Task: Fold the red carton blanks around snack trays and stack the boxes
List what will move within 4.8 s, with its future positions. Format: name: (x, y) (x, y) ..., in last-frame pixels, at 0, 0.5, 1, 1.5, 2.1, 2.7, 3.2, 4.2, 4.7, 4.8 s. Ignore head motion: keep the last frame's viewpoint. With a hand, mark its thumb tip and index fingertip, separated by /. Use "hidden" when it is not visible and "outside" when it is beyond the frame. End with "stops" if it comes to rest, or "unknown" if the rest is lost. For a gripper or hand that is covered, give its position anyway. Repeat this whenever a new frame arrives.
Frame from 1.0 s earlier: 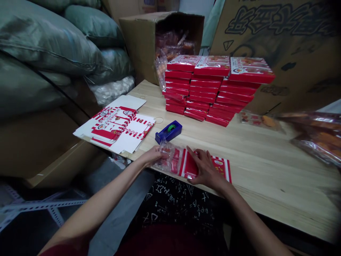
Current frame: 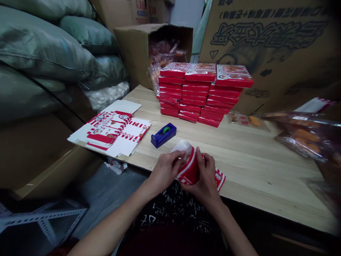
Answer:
red and white striped carton: (196, 169) (192, 191) (187, 207) (184, 207) (183, 209) stops
clear-wrapped snack tray: (184, 154) (193, 170) (189, 192) (187, 191) (185, 189) hidden hidden hidden hidden hidden
left hand: (184, 159)/(191, 155) (186, 180)/(189, 168) (178, 181)/(184, 185) (175, 180)/(181, 181) (176, 184)/(180, 181) (177, 186)/(185, 185) (179, 193)/(187, 194) (177, 187)/(188, 186) (177, 198)/(190, 188) (175, 197)/(189, 188)
right hand: (183, 178)/(200, 148) (199, 190)/(226, 169) (203, 193)/(198, 184) (197, 191)/(196, 182) (200, 192)/(198, 187) (202, 193)/(196, 188) (195, 194)/(192, 192) (194, 193)/(186, 186) (195, 204)/(187, 187) (195, 204)/(187, 187)

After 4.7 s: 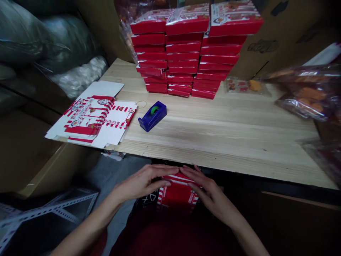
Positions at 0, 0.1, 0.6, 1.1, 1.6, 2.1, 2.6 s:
red and white striped carton: (178, 193) (177, 192) (179, 192) (180, 192) (178, 193) (192, 176) (206, 140)
left hand: (169, 182)/(183, 170) (168, 181)/(182, 170) (161, 150)/(165, 138) (148, 117)/(145, 121) (142, 122)/(141, 127) (161, 153)/(167, 148) (206, 136)/(179, 114)
right hand: (190, 184)/(180, 169) (190, 183)/(179, 169) (189, 177)/(181, 172) (191, 177)/(184, 172) (190, 179)/(183, 173) (219, 175)/(212, 165) (216, 146)/(223, 129)

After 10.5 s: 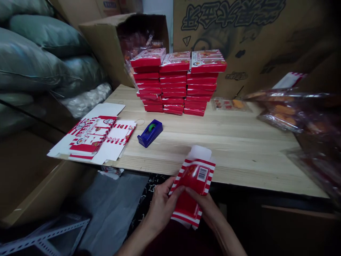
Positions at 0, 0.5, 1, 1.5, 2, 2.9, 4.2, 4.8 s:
red and white striped carton: (192, 188) (181, 187) (181, 199) (182, 198) (180, 202) (184, 206) (184, 208) (183, 205)
left hand: (183, 187)/(186, 179) (173, 177)/(173, 168) (167, 168)/(168, 165) (166, 170)/(168, 170) (168, 169)/(166, 172) (173, 174)/(180, 174) (174, 186)/(184, 174) (172, 183)/(182, 172)
right hand: (189, 187)/(185, 180) (195, 182)/(189, 174) (194, 193)/(184, 183) (198, 176)/(196, 166) (194, 171)/(196, 172) (197, 179)/(195, 180) (196, 184)/(190, 181) (192, 184)/(188, 178)

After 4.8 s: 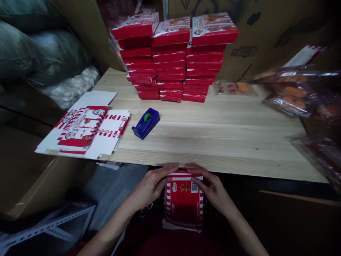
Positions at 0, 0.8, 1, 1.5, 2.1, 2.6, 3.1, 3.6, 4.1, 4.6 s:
red and white striped carton: (184, 200) (185, 204) (185, 204) (189, 202) (185, 196) (189, 196) (210, 164) (189, 147) (199, 166) (174, 171)
left hand: (171, 178)/(182, 166) (172, 180)/(179, 169) (174, 180)/(181, 173) (169, 192)/(183, 185) (139, 125)/(138, 129) (135, 126)/(136, 129) (134, 138)/(138, 140) (188, 145)/(162, 118) (187, 149)/(177, 130) (181, 136)/(187, 136)
right hand: (193, 178)/(188, 172) (193, 183)/(185, 173) (193, 181)/(185, 176) (195, 186)/(191, 174) (194, 177)/(189, 173) (206, 176)/(202, 169) (238, 166)/(242, 160) (202, 162)/(202, 158) (220, 169)/(232, 161) (200, 147)/(194, 136)

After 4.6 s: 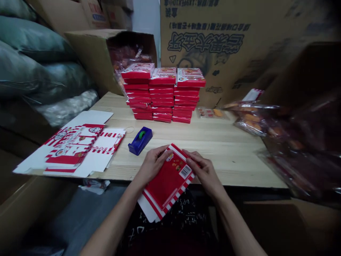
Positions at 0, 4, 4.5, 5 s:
red and white striped carton: (167, 181) hidden (152, 149) (141, 168)
clear-wrapped snack tray with red label: hidden (214, 126) (193, 135) (160, 155)
right hand: (187, 160)/(182, 150) (218, 130)/(216, 124) (206, 142)/(201, 133) (180, 169)/(182, 153)

